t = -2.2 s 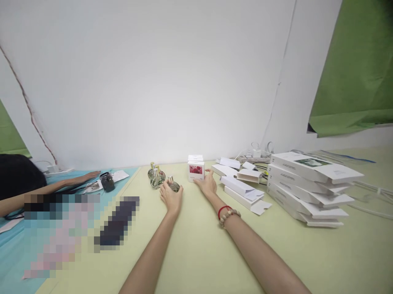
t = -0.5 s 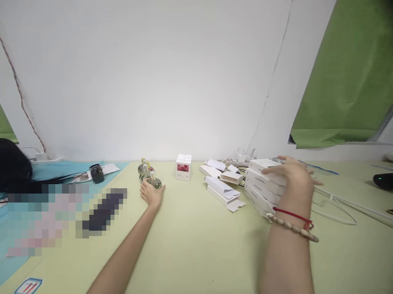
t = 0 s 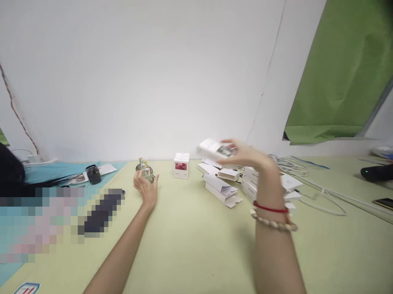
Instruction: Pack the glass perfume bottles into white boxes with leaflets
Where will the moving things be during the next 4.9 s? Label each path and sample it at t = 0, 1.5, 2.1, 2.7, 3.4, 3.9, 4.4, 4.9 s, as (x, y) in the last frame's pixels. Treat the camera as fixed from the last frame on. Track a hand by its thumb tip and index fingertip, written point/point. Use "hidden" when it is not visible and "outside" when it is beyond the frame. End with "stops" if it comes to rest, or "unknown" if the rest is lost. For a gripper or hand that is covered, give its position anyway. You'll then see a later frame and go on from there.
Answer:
white perfume box with green flower picture: (216, 151) (166, 188) (159, 188) stops
plain white cardboard box insert: (220, 185) hidden (180, 164) (176, 171) (185, 179) stops
left hand: (157, 177)/(144, 172) (181, 188)/(182, 181) (174, 174)/(167, 169) (174, 174)/(174, 170) (186, 181)/(180, 173) (191, 189)/(173, 169) (192, 191)/(176, 169) (191, 191)/(178, 175)

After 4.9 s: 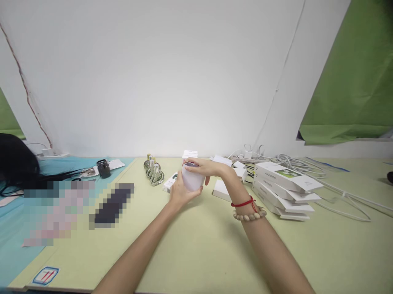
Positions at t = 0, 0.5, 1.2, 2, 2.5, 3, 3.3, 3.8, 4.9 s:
white perfume box with green flower picture: (171, 182) (171, 182) (180, 173) (190, 184) (189, 183) (192, 184) (195, 183) (191, 180) (190, 181)
plain white cardboard box insert: (193, 176) (193, 177) (199, 149) (189, 156) (193, 160) (195, 165) (197, 172) (191, 165) (187, 168)
left hand: (201, 188)/(188, 172) (199, 191)/(187, 168) (181, 170)/(183, 170) (190, 178)/(176, 166) (190, 179)/(186, 171) (193, 182)/(184, 170) (195, 186)/(188, 172) (190, 182)/(183, 168) (184, 176)/(188, 178)
right hand: (187, 171)/(183, 167) (190, 182)/(183, 172) (203, 154)/(199, 142) (194, 161)/(188, 150) (197, 163)/(191, 154) (198, 167)/(191, 163) (200, 172)/(192, 167) (187, 167)/(185, 162) (185, 166)/(186, 169)

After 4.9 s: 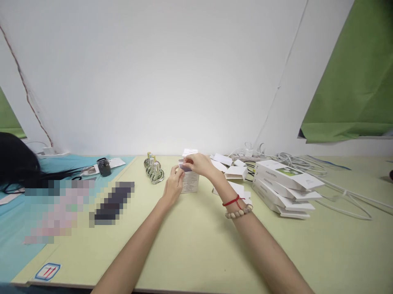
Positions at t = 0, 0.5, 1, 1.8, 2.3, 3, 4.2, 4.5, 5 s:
white perfume box with green flower picture: (190, 179) (190, 180) (188, 181) (183, 175) (180, 181) (180, 181) (181, 202) (181, 185) (184, 184)
round glass perfume bottle: (157, 175) (157, 175) (157, 175) (157, 175) (156, 172) (165, 174) (204, 168) stops
left hand: (184, 174)/(188, 176) (183, 178)/(188, 171) (192, 182)/(184, 173) (191, 185)/(181, 171) (157, 167)/(151, 164) (167, 171)/(162, 168) (181, 185)/(173, 180) (169, 174)/(168, 172) (193, 187)/(183, 175)
right hand: (185, 164)/(186, 167) (191, 169)/(194, 168) (187, 172)/(190, 171) (187, 163)/(188, 165) (190, 150)/(190, 151) (184, 180)/(181, 163) (203, 172)/(207, 165) stops

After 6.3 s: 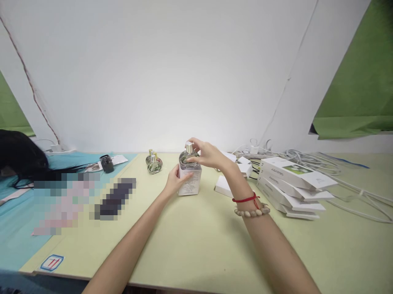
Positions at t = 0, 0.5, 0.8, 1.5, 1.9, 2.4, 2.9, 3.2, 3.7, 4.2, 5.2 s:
round glass perfume bottle: (189, 158) (187, 164) (187, 165) (187, 167) hidden hidden hidden hidden hidden hidden hidden
left hand: (192, 173)/(189, 166) (189, 172)/(187, 167) (189, 172)/(187, 167) (189, 174)/(187, 169) (190, 174)/(187, 169) (191, 175)/(188, 170) (190, 175)/(187, 169) (190, 175)/(187, 169) (189, 178)/(177, 161) (187, 173)/(190, 169) (182, 173)/(186, 169)
right hand: (189, 161)/(187, 147) (187, 169)/(189, 160) (186, 169)/(190, 161) (187, 159)/(194, 168) (187, 166)/(192, 168) (186, 161)/(191, 169) (184, 168)/(183, 170) (188, 169)/(187, 173) (194, 160)/(188, 161) (192, 164)/(187, 165) (194, 163)/(193, 162)

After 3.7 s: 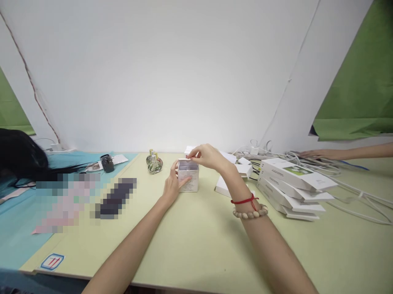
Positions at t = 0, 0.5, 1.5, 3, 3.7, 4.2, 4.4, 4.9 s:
white perfume box with green flower picture: (189, 177) (190, 178) (189, 178) (189, 185) stops
left hand: (189, 178)/(178, 161) (188, 173)/(190, 169) (183, 173)/(186, 169) (183, 174)/(187, 174) (185, 178)/(185, 170) (187, 181)/(189, 172) (188, 182)/(189, 172) (190, 179)/(189, 172)
right hand: (195, 160)/(189, 161) (192, 164)/(187, 165) (195, 163)/(194, 162) (200, 168)/(197, 166) (197, 173)/(193, 171) (196, 171)/(191, 168) (196, 171)/(191, 168) (193, 172)/(189, 171)

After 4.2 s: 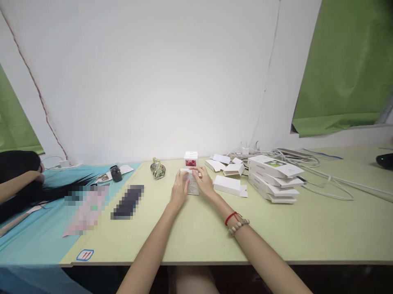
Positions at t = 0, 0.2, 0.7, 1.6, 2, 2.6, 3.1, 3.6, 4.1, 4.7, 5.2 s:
white perfume box with green flower picture: (192, 182) (192, 183) (192, 183) (189, 180) (187, 181) (192, 170) stops
plain white cardboard box insert: (228, 185) (228, 185) (228, 185) (228, 185) (228, 185) (228, 185) (228, 185) (228, 185) (228, 185) (232, 186) (199, 185)
right hand: (195, 172)/(190, 170) (195, 172)/(190, 170) (193, 173)/(189, 173) (195, 178)/(191, 180) (191, 192)/(190, 181) (197, 180)/(200, 175) (191, 179)/(200, 175) (194, 176)/(199, 177) (197, 182)/(198, 176) (210, 180)/(217, 176) (185, 180)/(182, 175)

